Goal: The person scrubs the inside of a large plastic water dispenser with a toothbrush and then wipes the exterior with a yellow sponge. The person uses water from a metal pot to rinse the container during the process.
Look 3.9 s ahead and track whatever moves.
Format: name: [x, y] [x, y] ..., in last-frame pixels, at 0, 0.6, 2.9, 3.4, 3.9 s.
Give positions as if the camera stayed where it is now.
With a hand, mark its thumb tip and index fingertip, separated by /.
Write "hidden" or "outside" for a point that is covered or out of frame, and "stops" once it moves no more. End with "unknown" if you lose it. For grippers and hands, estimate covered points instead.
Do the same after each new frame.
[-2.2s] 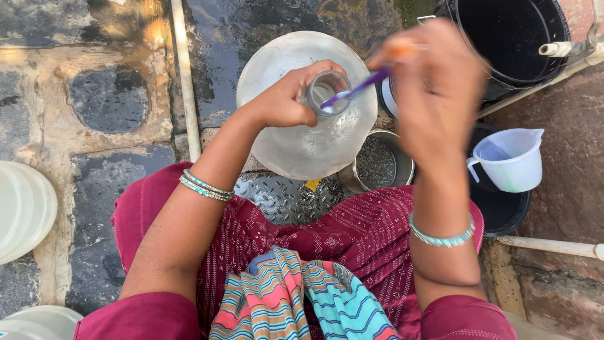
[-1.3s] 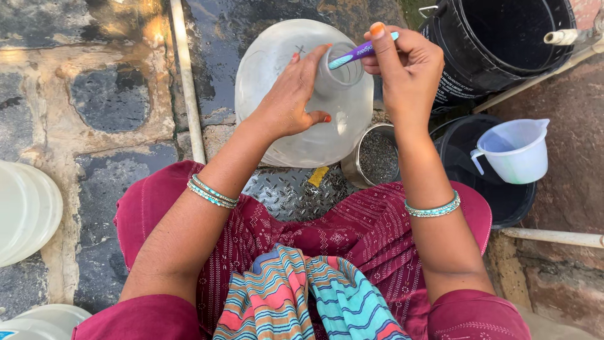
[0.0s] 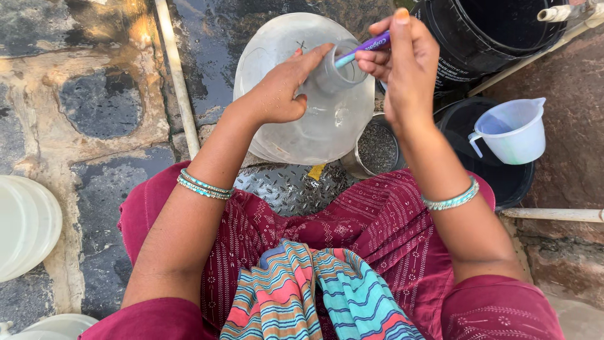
large clear plastic water jug: [304, 93] [312, 96] hidden hidden [253, 67]
purple and teal toothbrush: [362, 49] [349, 78] hidden [353, 124] [353, 124]
small yellow sponge: [317, 171] [317, 171] [317, 171] [313, 156] [337, 23]
left hand: [298, 100]/[332, 43] [320, 125]/[336, 61] unknown
right hand: [403, 17]/[377, 32] [350, 43]/[352, 67] [346, 131]/[344, 118] [315, 155]/[318, 154] [347, 35]/[353, 32]

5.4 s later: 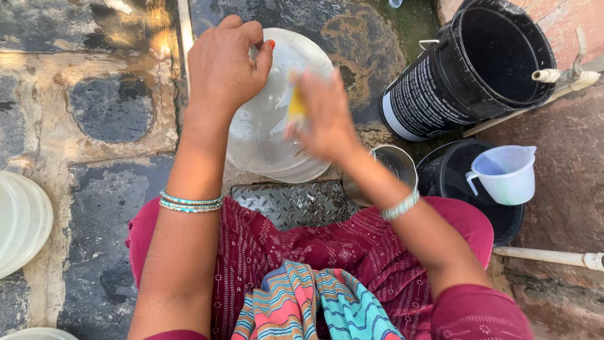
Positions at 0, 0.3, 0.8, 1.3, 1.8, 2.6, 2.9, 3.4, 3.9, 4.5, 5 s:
large clear plastic water jug: [278, 106] [280, 112] [285, 121] [273, 107] [266, 103] [276, 110] [272, 104] [257, 104] stops
small yellow sponge: [297, 102] [284, 82] [296, 45] [328, 93] [269, 120] [332, 109] [306, 86] [337, 117] [342, 117] [345, 133] [309, 89]
left hand: [269, 43]/[255, 50] [262, 46]/[253, 50] [277, 64]/[267, 65] [255, 31]/[245, 38] [259, 35]/[252, 34] [219, 55]/[217, 50] [205, 43]/[202, 56] [179, 42]/[170, 49] [178, 43]/[156, 43] [176, 58]/[162, 53] [167, 54]/[154, 56]
right hand: [284, 125]/[302, 75] [280, 129]/[290, 79] [303, 52]/[297, 40] [308, 119]/[329, 68] [258, 158]/[273, 108] [346, 108]/[330, 102] [327, 126]/[307, 92] [348, 117]/[332, 110] [349, 120]/[330, 112] [365, 127]/[339, 128] [301, 127]/[307, 97]

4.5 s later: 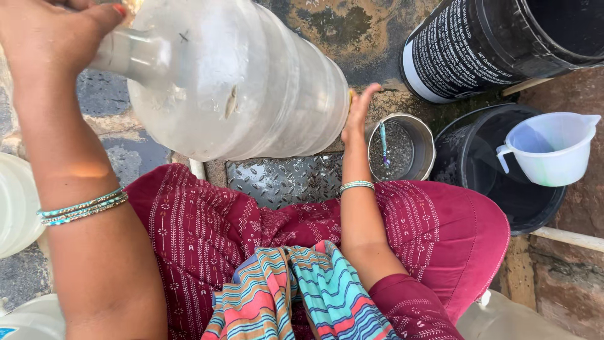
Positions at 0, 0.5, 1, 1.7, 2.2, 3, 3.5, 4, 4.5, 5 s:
large clear plastic water jug: [234, 80] [233, 75] [238, 69] [237, 66] [236, 68] [227, 70] [236, 67] [242, 70] [238, 64] [239, 60]
small yellow sponge: [351, 97] [281, 51] [279, 54] [256, 73] [343, 126] [322, 69] [239, 24] [318, 68] [342, 97] [287, 75]
left hand: [111, 16]/[91, 11] [104, 10]/[88, 14] [95, 13]/[81, 11] [111, 11]/outside [115, 1]/[110, 0] outside outside outside outside outside
right hand: [376, 89]/[349, 89] [282, 99]/[292, 58] [280, 107]/[293, 69] [257, 136]/[265, 79] [369, 121]/[336, 113] [325, 86]/[327, 64] [263, 73]/[248, 18] [334, 82]/[325, 59] [342, 103]/[344, 85] [279, 130]/[299, 82]

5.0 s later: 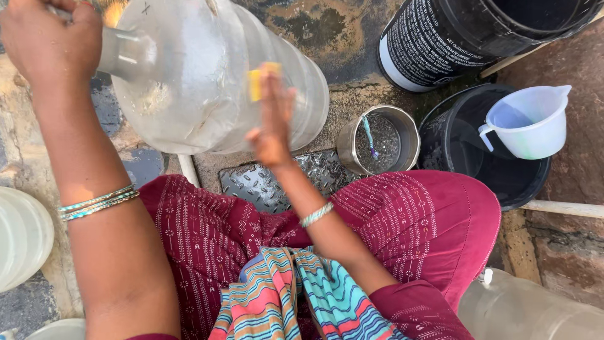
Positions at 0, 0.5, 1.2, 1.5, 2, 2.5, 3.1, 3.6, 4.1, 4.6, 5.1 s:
large clear plastic water jug: [217, 74] [215, 72] [219, 72] [220, 70] [218, 77] [218, 80] [235, 78] [229, 75] [219, 78] [222, 90] [219, 88]
small yellow sponge: [262, 81] [243, 92] [243, 111] [249, 92] [226, 43] [279, 42] [270, 80] [295, 63] [331, 107] [310, 79] [332, 102]
left hand: [75, 22]/[72, 14] [78, 18]/[71, 13] [121, 26]/[103, 19] [119, 25]/[105, 19] [136, 24]/[117, 19] [143, 29]/[125, 25] [127, 46]/[121, 38] [107, 42]/[99, 35] [99, 35]/[87, 26] [85, 42]/[77, 29] [75, 38]/[69, 33]
right hand: [262, 133]/[275, 87] [242, 146]/[253, 91] [204, 165]/[240, 99] [201, 156]/[246, 88] [186, 104]/[204, 44] [293, 47]/[282, 25] [276, 137]/[277, 84] [311, 88]/[301, 60] [349, 101]/[327, 101] [318, 92]/[312, 77] [330, 104]/[329, 92]

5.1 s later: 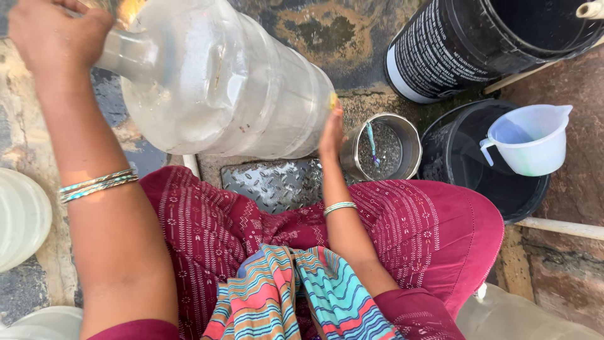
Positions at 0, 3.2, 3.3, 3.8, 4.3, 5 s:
small yellow sponge: [334, 102] [282, 62] [313, 72] [253, 95] [262, 81] [229, 68]
left hand: [85, 19]/[80, 14] [109, 11]/[100, 2] [129, 22]/[115, 6] [143, 15]/[132, 8] [151, 18]/[140, 16] [170, 24]/[159, 21]
right hand: [332, 103]/[333, 92] [280, 108]/[288, 71] [322, 88]/[318, 69] [244, 152]/[249, 97] [250, 132]/[258, 86] [225, 119]/[222, 80]

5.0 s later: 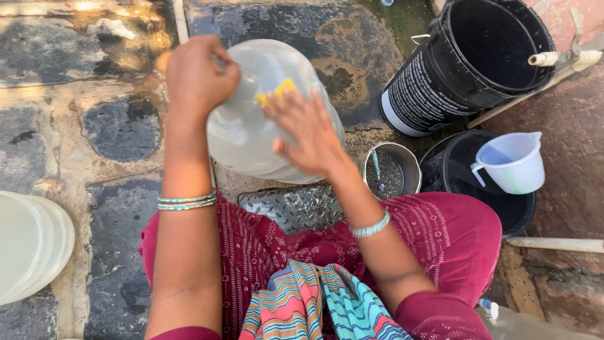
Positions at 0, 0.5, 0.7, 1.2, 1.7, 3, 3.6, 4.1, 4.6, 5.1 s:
large clear plastic water jug: [272, 110] [268, 110] [270, 106] [264, 98] [260, 96] [222, 112] [233, 119] [236, 114] [241, 108] [243, 112]
small yellow sponge: [277, 94] [274, 91] [250, 134] [297, 101] [338, 118] [330, 124] [328, 110] [338, 119] [392, 154] [382, 156]
left hand: [231, 62]/[223, 60] [242, 51]/[231, 53] [224, 45]/[216, 43] [188, 55]/[189, 53] [177, 56]/[179, 50] [118, 59]/[120, 66] [123, 65]/[117, 75] unknown
right hand: [273, 134]/[267, 105] [245, 142]/[259, 95] [227, 197]/[238, 146] [287, 153]/[297, 104] [348, 124]/[340, 111] [341, 122]/[327, 123] [333, 115]/[332, 108] [325, 122]/[337, 111] [392, 154]/[394, 152] [384, 156]/[386, 151]

